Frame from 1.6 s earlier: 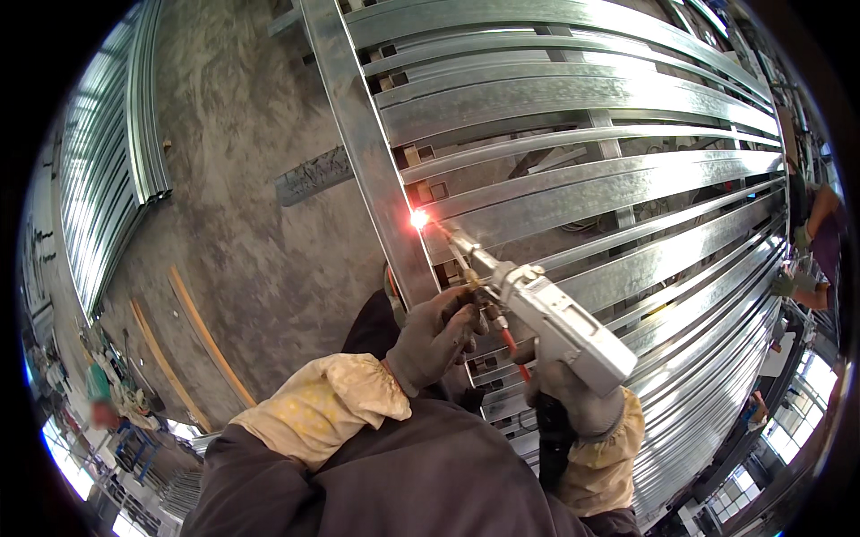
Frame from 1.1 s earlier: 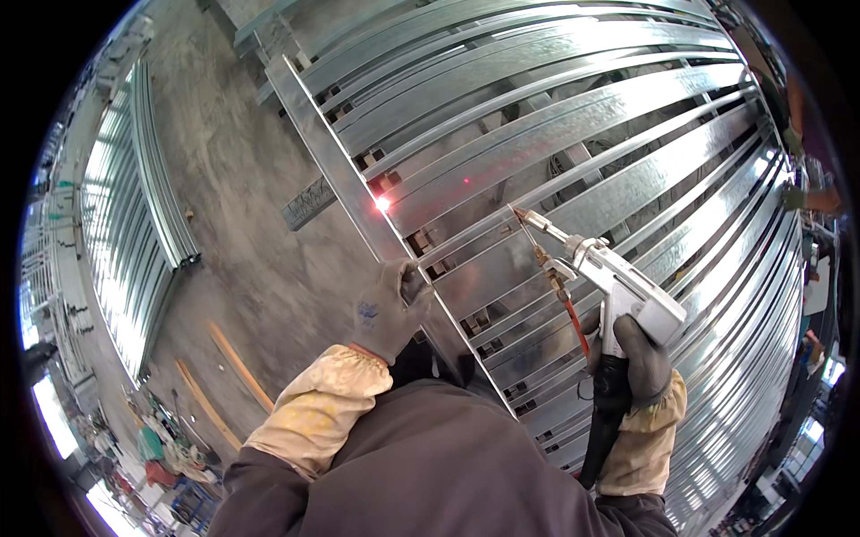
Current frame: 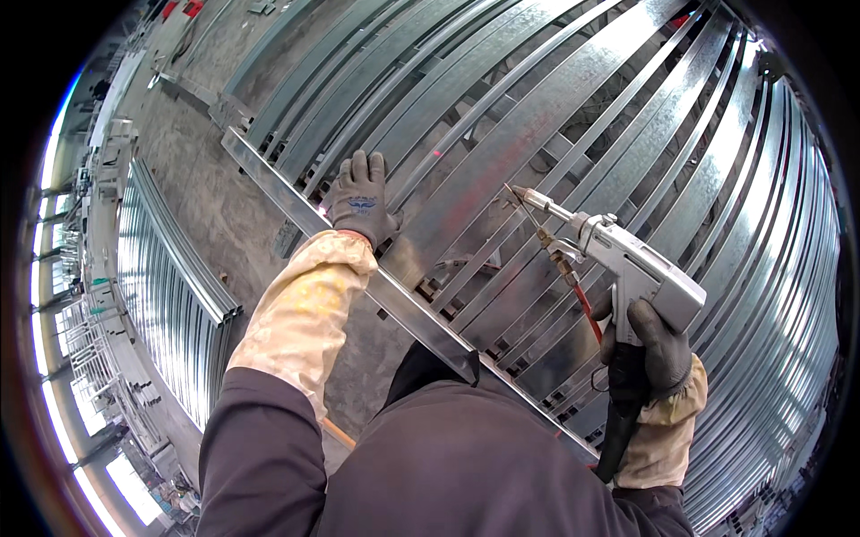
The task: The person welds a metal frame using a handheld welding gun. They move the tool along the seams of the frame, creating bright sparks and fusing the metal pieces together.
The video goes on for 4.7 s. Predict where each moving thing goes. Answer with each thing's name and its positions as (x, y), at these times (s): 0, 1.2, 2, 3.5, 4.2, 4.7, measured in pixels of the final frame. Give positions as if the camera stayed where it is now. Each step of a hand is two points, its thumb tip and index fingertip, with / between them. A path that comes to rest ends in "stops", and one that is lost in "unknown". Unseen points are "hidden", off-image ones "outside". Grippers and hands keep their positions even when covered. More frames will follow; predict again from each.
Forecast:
silver handheld laser welding gun: (634, 266) (598, 252) (502, 242) (442, 233) (444, 235) (448, 239)
left hand: (395, 214)/(375, 154) (462, 278)/(450, 222) (403, 277)/(382, 259) (350, 258)/(355, 256) stops
right hand: (634, 303)/(619, 272) (599, 285)/(581, 261) (505, 270)/(493, 249) (443, 255)/(439, 259) (446, 257)/(439, 259) (449, 261)/(442, 260)

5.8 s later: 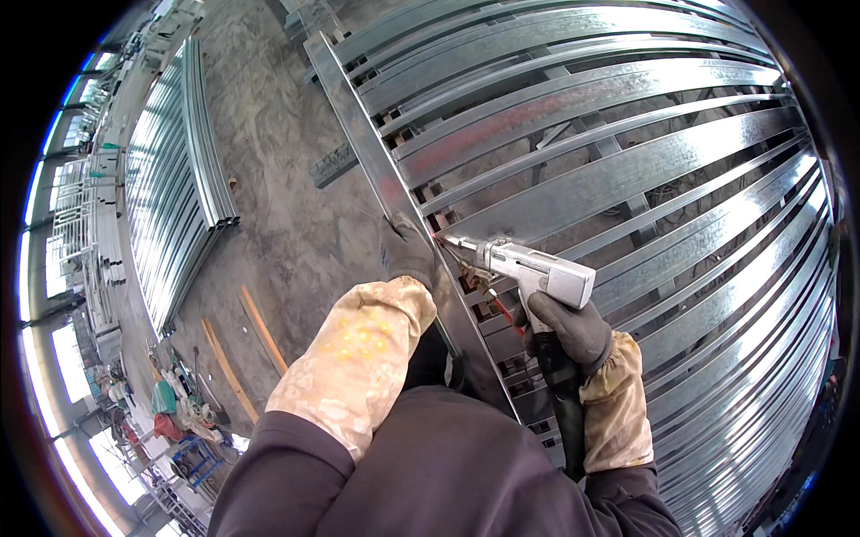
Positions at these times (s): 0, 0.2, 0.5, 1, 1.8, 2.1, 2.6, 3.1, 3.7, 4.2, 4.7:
silver handheld laser welding gun: (537, 271) (537, 272) (538, 272) (538, 274) (539, 279) (538, 280) (539, 281) (541, 284) (543, 290) (546, 296) (548, 301)
right hand: (533, 297)/(517, 280) (532, 297)/(517, 289) (530, 298)/(518, 301) (529, 302)/(519, 301) (529, 309)/(519, 305) (528, 309)/(520, 309) (529, 311)/(521, 310) (530, 315)/(524, 323) (533, 318)/(522, 316) (535, 323)/(524, 319) (538, 328)/(527, 326)

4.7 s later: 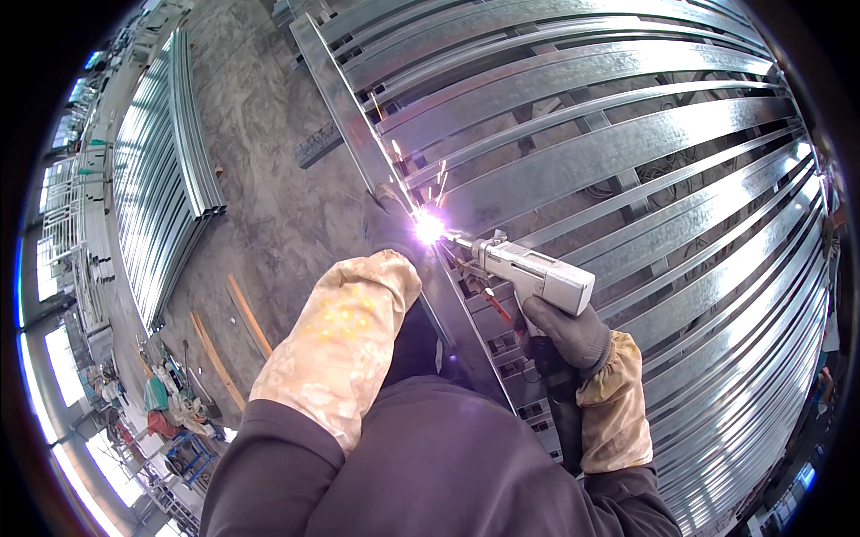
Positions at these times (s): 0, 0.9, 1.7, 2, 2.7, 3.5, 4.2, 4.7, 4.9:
silver handheld laser welding gun: (536, 274) (540, 282) (542, 290) (544, 293) (546, 298) (637, 337) hidden hidden (675, 309)
left hand: (383, 185)/(390, 190) (383, 182)/(400, 189) (375, 185)/(386, 192) (382, 185)/(390, 197) (382, 181)/(389, 194) (383, 178)/(389, 188) (404, 167)/(403, 172) (404, 195)/(405, 196) (385, 208)/(387, 208)
right hand: (526, 301)/(515, 300) (531, 313)/(520, 299) (531, 321)/(520, 305) (535, 322)/(522, 316) (537, 327)/(526, 326) (634, 374)/(627, 327) unknown

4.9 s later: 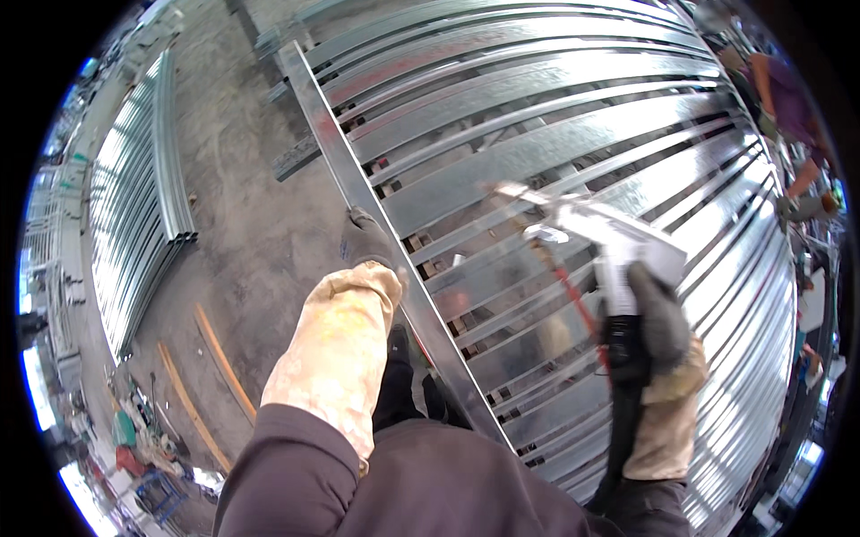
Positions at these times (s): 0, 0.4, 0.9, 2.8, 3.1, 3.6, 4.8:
silver handheld laser welding gun: (618, 239) (490, 211) (483, 209) (483, 214) (484, 216) (486, 220) (489, 229)
right hand: (629, 265)/(609, 267) (489, 231)/(480, 223) (482, 228)/(474, 227) (480, 239)/(470, 227) unknown

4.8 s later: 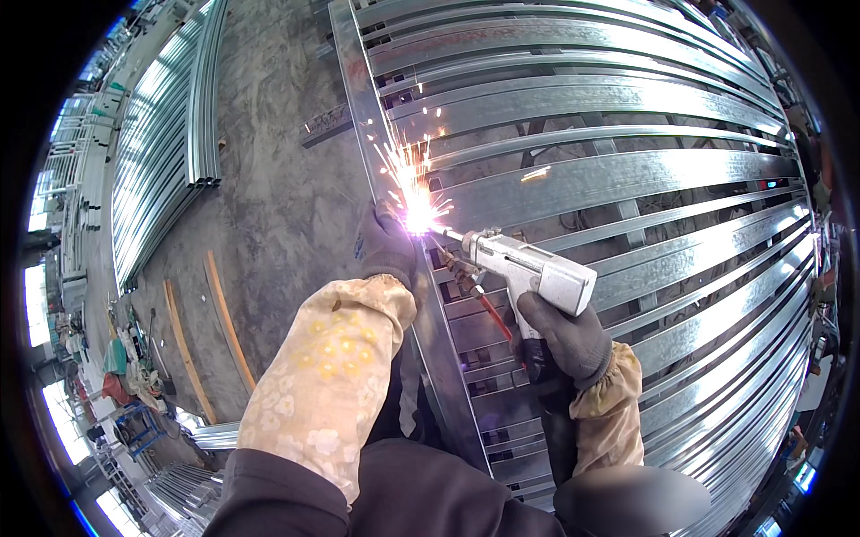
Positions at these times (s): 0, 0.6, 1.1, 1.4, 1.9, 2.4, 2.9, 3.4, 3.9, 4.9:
silver handheld laser welding gun: (529, 268) (531, 273) (556, 270) (551, 254) (532, 250) (531, 251) (529, 254) (528, 256) (529, 259) (530, 264)
left hand: (383, 203)/(388, 208) (382, 204)/(389, 211) (387, 204)/(387, 206) (398, 234)/(383, 213) (461, 266)/(471, 269) (458, 265)/(471, 267) (456, 268)/(470, 272) (458, 269)/(469, 271) stops
right hand: (522, 299)/(514, 274) (522, 304)/(514, 278) (550, 301)/(537, 290) (542, 285)/(532, 267) (521, 279)/(516, 262) (517, 280)/(511, 264) (514, 283)/(507, 271) (510, 285)/(504, 272) (511, 291)/(508, 277) (512, 295)/(507, 280)

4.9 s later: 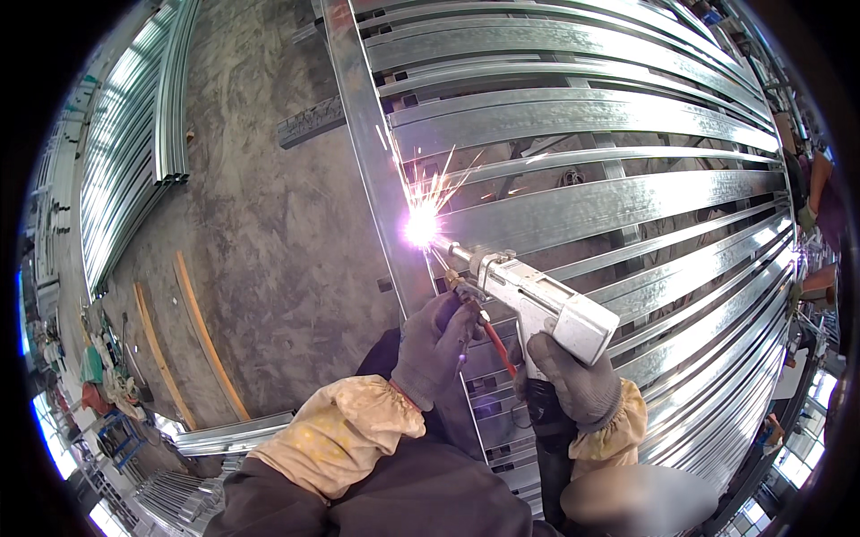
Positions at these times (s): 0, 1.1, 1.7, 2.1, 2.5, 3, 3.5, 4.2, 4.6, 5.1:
silver handheld laser welding gun: (542, 299) (544, 307) (546, 311) (545, 312) (545, 314) (545, 316) (550, 319) (558, 355) stops
left hand: (468, 304)/(476, 302) (473, 313)/(479, 307) (473, 314)/(480, 315) (474, 316)/(481, 313) (474, 319)/(480, 318) (473, 322)/(479, 322) (478, 326)/(481, 326) (486, 380)/(490, 368) stops
right hand: (531, 340)/(520, 318) (537, 349)/(523, 342) (535, 353)/(523, 341) (535, 354)/(522, 338) (534, 356)/(523, 341) (533, 358)/(524, 348) (544, 361)/(532, 337) (559, 394)/(544, 366) (559, 386)/(544, 364) (557, 388)/(540, 372)

